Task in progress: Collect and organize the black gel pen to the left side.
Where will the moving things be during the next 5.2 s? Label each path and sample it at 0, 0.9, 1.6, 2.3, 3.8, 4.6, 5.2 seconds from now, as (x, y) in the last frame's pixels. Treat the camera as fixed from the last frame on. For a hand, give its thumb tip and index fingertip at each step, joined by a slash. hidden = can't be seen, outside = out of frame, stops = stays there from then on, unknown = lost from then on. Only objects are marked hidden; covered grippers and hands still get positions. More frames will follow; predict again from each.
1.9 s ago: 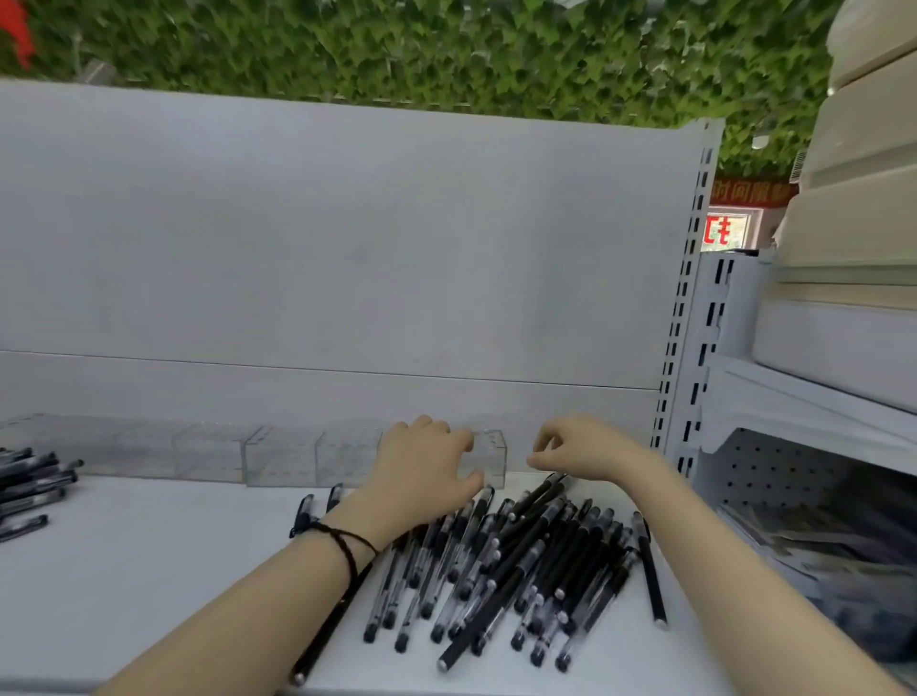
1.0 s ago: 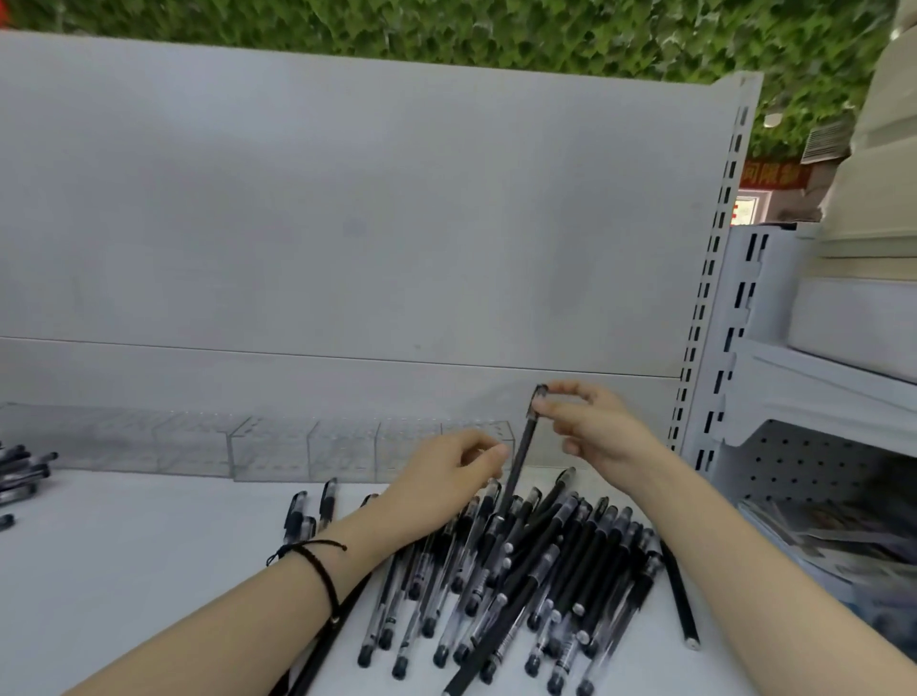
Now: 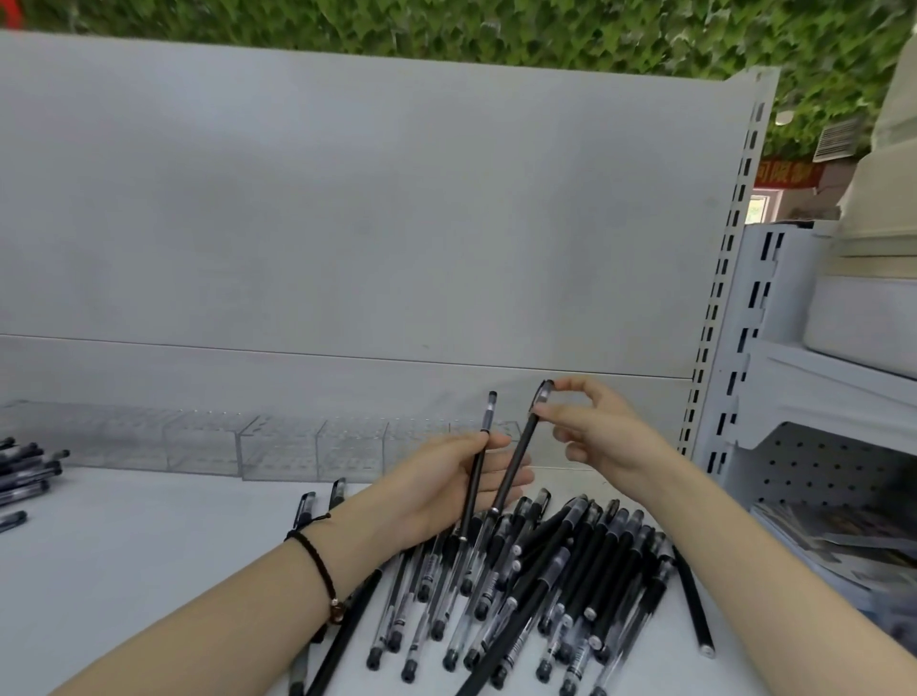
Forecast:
bunch of solid black gel pens: (477, 465) (460, 456) (464, 461) (483, 467) (473, 462) (479, 466) (454, 466)
left hand: (491, 437)/(513, 443) (474, 420)/(486, 442) (481, 431)/(488, 452) (505, 436)/(515, 454) (495, 426)/(505, 440) (508, 435)/(517, 450) (490, 429)/(482, 446)
right hand: (533, 412)/(549, 388) (548, 510)/(570, 498) (561, 519)/(584, 501) (529, 424)/(536, 409) (526, 436)/(539, 428) (524, 404)/(541, 384) (528, 531)/(546, 520)

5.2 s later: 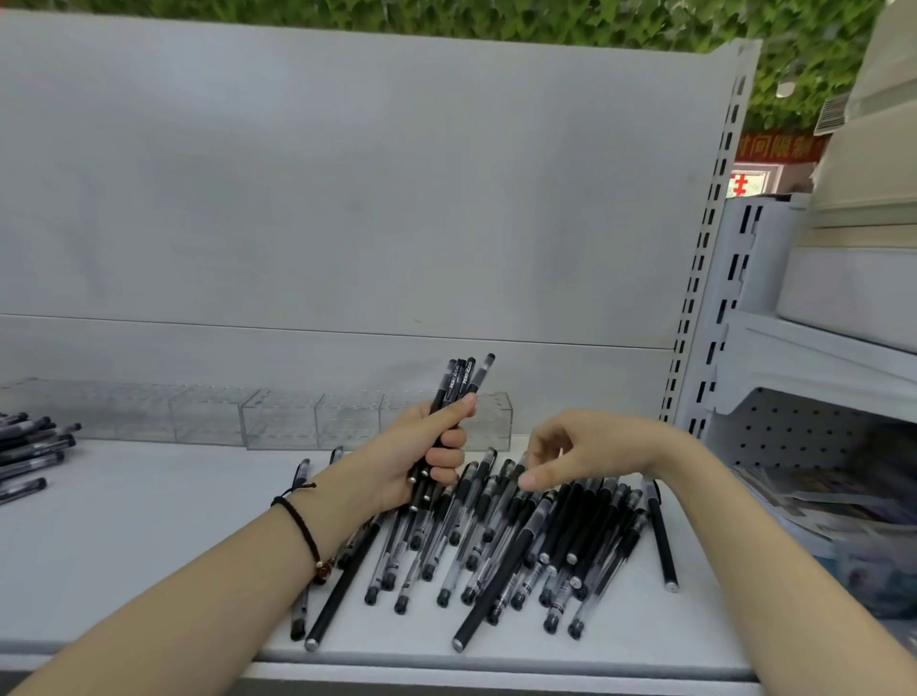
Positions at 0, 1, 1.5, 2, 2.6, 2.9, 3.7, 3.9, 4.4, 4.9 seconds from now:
bunch of solid black gel pens: (443, 428) (444, 428) (445, 431) (471, 440) (459, 438) (461, 437) (487, 447) (480, 446) (479, 448) (488, 450)
left hand: (478, 396)/(471, 413) (480, 404)/(478, 421) (480, 402)/(478, 421) (506, 419)/(504, 427) (498, 421)/(505, 431) (498, 419)/(505, 433) (530, 417)/(524, 436) (524, 415)/(518, 433) (523, 417)/(519, 436) (523, 416)/(539, 444)
right hand: (513, 488)/(531, 480) (517, 466)/(554, 468) (514, 459)/(529, 438) (505, 390)/(514, 377) (547, 475)/(567, 475) (540, 436)/(547, 422) (540, 402)/(559, 406) (570, 458)/(621, 474) (552, 473)/(567, 478) (536, 403)/(538, 405)

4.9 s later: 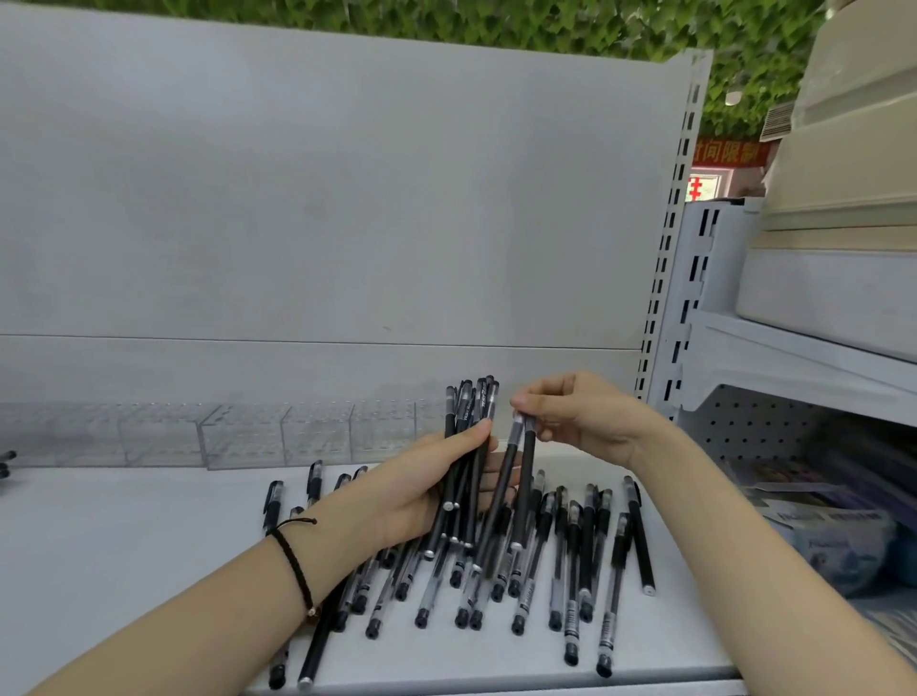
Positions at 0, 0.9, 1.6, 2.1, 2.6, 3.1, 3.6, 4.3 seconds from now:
bunch of solid black gel pens: (463, 459) (452, 459) (452, 458) (456, 459) (454, 458) (453, 449) (452, 433) (193, 457)
left hand: (498, 422)/(514, 450) (502, 435)/(493, 440) (499, 432)/(498, 438) (502, 437)/(498, 439) (504, 437)/(494, 445) (500, 425)/(500, 442) (491, 426)/(494, 419) (253, 486)/(257, 441)
right hand: (510, 409)/(512, 411) (546, 425)/(552, 429) (615, 483)/(615, 472) (563, 495)/(596, 493) (557, 472)/(567, 463) (512, 382)/(507, 373) (474, 376)/(463, 366) (193, 374)/(174, 335)

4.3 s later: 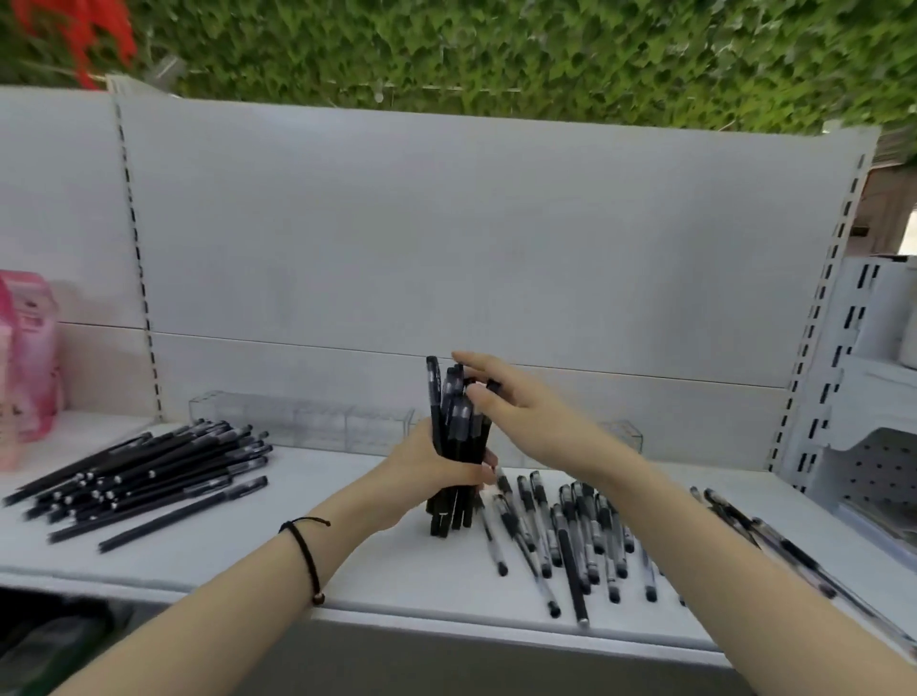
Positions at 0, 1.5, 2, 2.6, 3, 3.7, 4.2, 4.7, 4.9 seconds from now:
bunch of solid black gel pens: (456, 448) (409, 463) (458, 455) (422, 439) (410, 467) (217, 463) (222, 481) (245, 492) (245, 492)
left hand: (494, 475)/(491, 441) (444, 477)/(438, 472) (494, 466)/(493, 457) (453, 443)/(468, 428) (444, 489)/(445, 452) (232, 464)/(259, 422) (264, 449)/(253, 425) (393, 522)/(386, 494) (461, 522)/(452, 494)
right hand: (467, 386)/(445, 354) (552, 508)/(572, 512) (545, 516)/(568, 508) (473, 418)/(479, 413) (445, 436)/(451, 432) (341, 479)/(345, 486) (347, 487)/(352, 478) (485, 475)/(485, 455) (589, 478)/(583, 459)

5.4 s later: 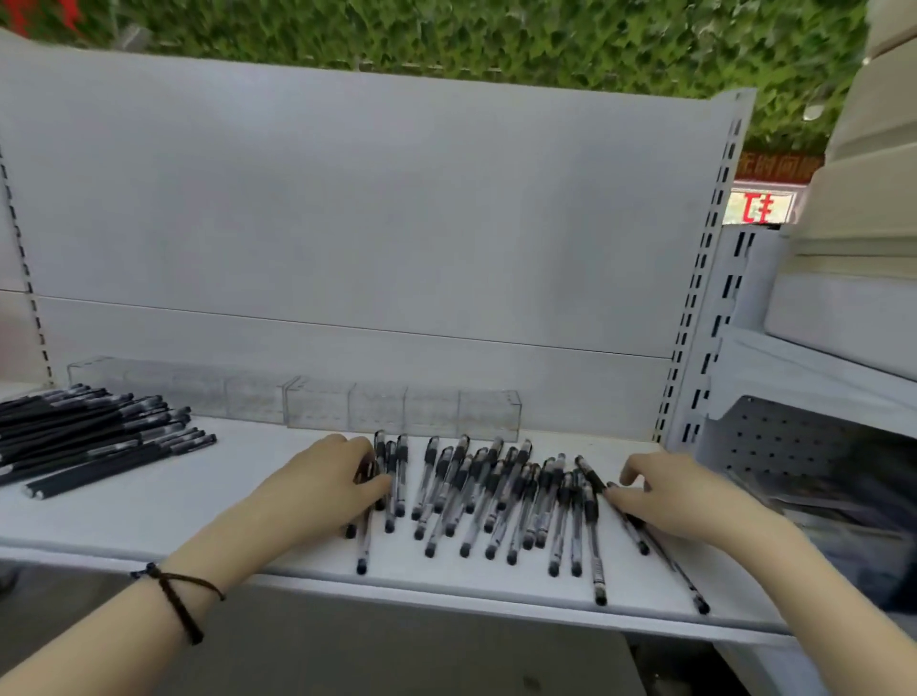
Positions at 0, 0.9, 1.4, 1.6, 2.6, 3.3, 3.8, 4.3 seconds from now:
bunch of clear-barrel gel pens: (494, 502) (538, 506) (533, 503) (533, 503) (424, 443) (395, 444) (409, 446) (396, 444)
left hand: (392, 469)/(375, 464) (483, 472)/(465, 471) (443, 450)/(436, 435) (422, 445)/(412, 427) (413, 413)/(424, 422) (406, 416)/(419, 427) (409, 414)/(429, 427) (407, 400)/(416, 425)
right hand: (601, 480)/(615, 473) (600, 477)/(627, 495) (593, 453)/(596, 443) (559, 443)/(560, 437) (415, 394)/(423, 404) (438, 458)/(456, 458) (430, 370)/(437, 387) (450, 445)/(475, 444)

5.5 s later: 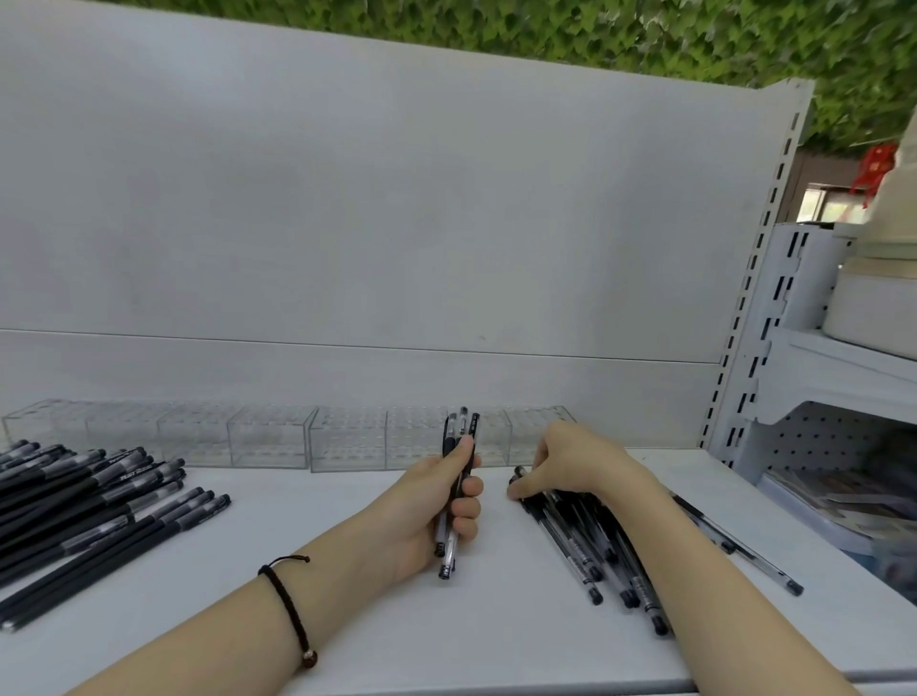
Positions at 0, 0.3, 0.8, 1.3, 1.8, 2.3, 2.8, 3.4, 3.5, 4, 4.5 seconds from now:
bunch of clear-barrel gel pens: (454, 491) (456, 490) (464, 491) (470, 487) (462, 485) (461, 485) (460, 485) (459, 483) (463, 482) (472, 478) (444, 468)
left hand: (477, 436)/(480, 464) (482, 448)/(487, 464) (485, 458)/(505, 464) (504, 454)/(497, 466) (502, 453)/(487, 466) (503, 452)/(490, 464) (502, 448)/(499, 464) (496, 447)/(491, 462) (493, 450)/(489, 466) (489, 442)/(516, 456) (481, 435)/(471, 444)
right hand: (502, 492)/(544, 483) (497, 498)/(515, 485) (492, 415)/(497, 412) (486, 408)/(503, 422) (545, 474)/(584, 458) (516, 490)/(538, 478) (510, 487)/(521, 478) (503, 446)/(509, 435) (505, 427)/(507, 421) (480, 425)/(478, 423) (490, 414)/(512, 410)

